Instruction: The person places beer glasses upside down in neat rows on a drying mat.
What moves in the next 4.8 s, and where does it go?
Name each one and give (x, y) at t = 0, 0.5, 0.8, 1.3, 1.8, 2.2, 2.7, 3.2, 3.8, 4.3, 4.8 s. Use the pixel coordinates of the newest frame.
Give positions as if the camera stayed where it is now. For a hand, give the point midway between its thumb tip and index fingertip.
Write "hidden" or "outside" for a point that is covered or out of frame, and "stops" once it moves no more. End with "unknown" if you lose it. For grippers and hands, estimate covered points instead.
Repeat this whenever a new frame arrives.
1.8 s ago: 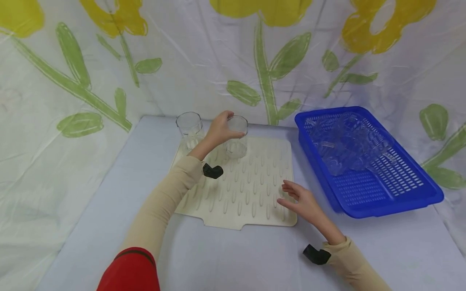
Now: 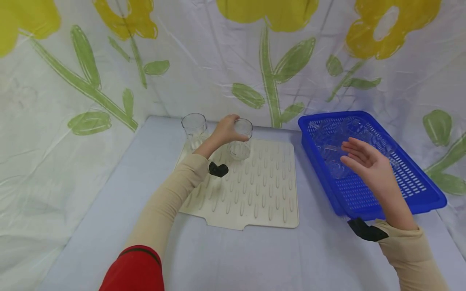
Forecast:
clear glass beer mug: (342, 162) (342, 162) (342, 162) (342, 162) (342, 162) (342, 162) (347, 162) (347, 162) (352, 161) (356, 158) (352, 157)
right hand: (342, 149) (367, 139) (370, 141) (361, 144) (355, 146) (351, 148) (352, 149) (354, 149) (363, 142) (370, 137) (363, 142)

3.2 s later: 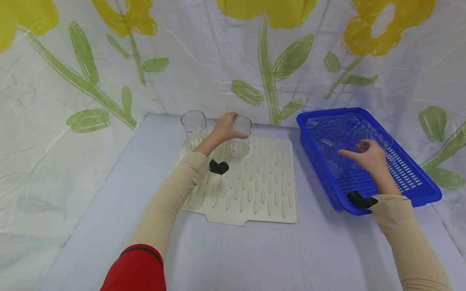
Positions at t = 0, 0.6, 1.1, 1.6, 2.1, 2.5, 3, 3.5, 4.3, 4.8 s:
clear glass beer mug: (345, 158) (350, 157) (354, 153) (351, 152) (336, 163) (329, 168) (321, 173) (311, 178) (297, 185) (296, 185)
right hand: (352, 146) (361, 138) (367, 133) (361, 138) (351, 146) (342, 152) (333, 160) (324, 165) (311, 171) (316, 174)

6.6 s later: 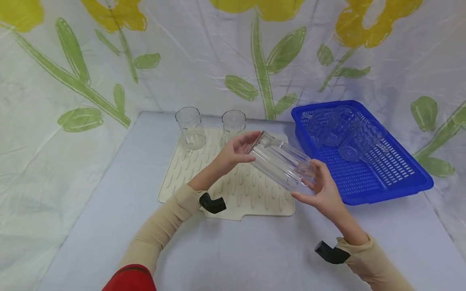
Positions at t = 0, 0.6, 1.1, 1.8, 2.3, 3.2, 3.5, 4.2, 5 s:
clear glass beer mug: (282, 162) (278, 161) (276, 161) (278, 146) (277, 138) (274, 133) (273, 133) stops
left hand: (254, 146) (267, 140) (275, 141) (280, 129) (279, 122) (277, 119) (277, 118) (275, 120) (269, 121)
right hand: (296, 179) (278, 182) (275, 181) (273, 191) (272, 197) (275, 198) (275, 198) (272, 199) (267, 198)

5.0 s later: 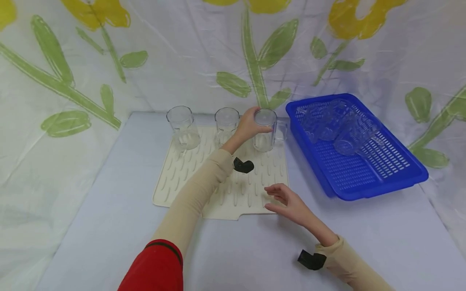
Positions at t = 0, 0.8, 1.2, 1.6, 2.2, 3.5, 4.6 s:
right hand: (263, 197) (318, 153) (351, 130) (368, 117) (376, 116) (367, 123) (372, 122)

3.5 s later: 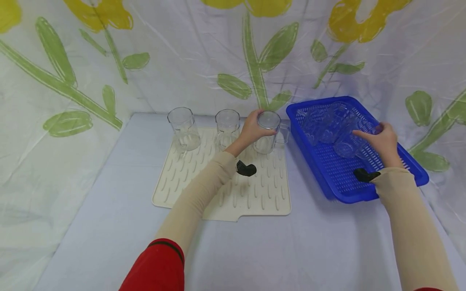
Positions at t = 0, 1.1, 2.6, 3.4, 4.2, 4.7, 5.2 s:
clear glass beer mug: (356, 138) (358, 140) (360, 136) (342, 149) (328, 158) (317, 167) (309, 173)
right hand: (368, 126) (372, 125) (379, 119) (362, 131) (343, 140) (332, 151) (324, 157)

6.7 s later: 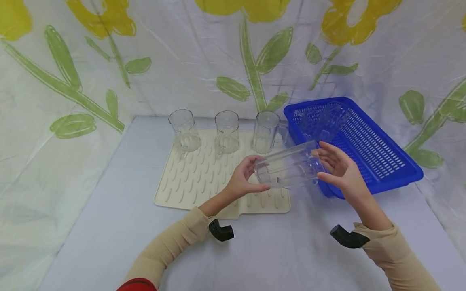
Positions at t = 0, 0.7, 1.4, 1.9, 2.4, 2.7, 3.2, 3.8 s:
clear glass beer mug: (289, 166) (289, 166) (279, 162) (270, 164) (263, 171) (260, 174) (256, 174) (214, 162)
left hand: (262, 173) (255, 162) (253, 152) (255, 151) (259, 158) (257, 161) (251, 160) (210, 146)
right hand: (315, 157) (312, 164) (300, 175) (285, 180) (266, 187) (262, 192) (265, 188) (279, 188)

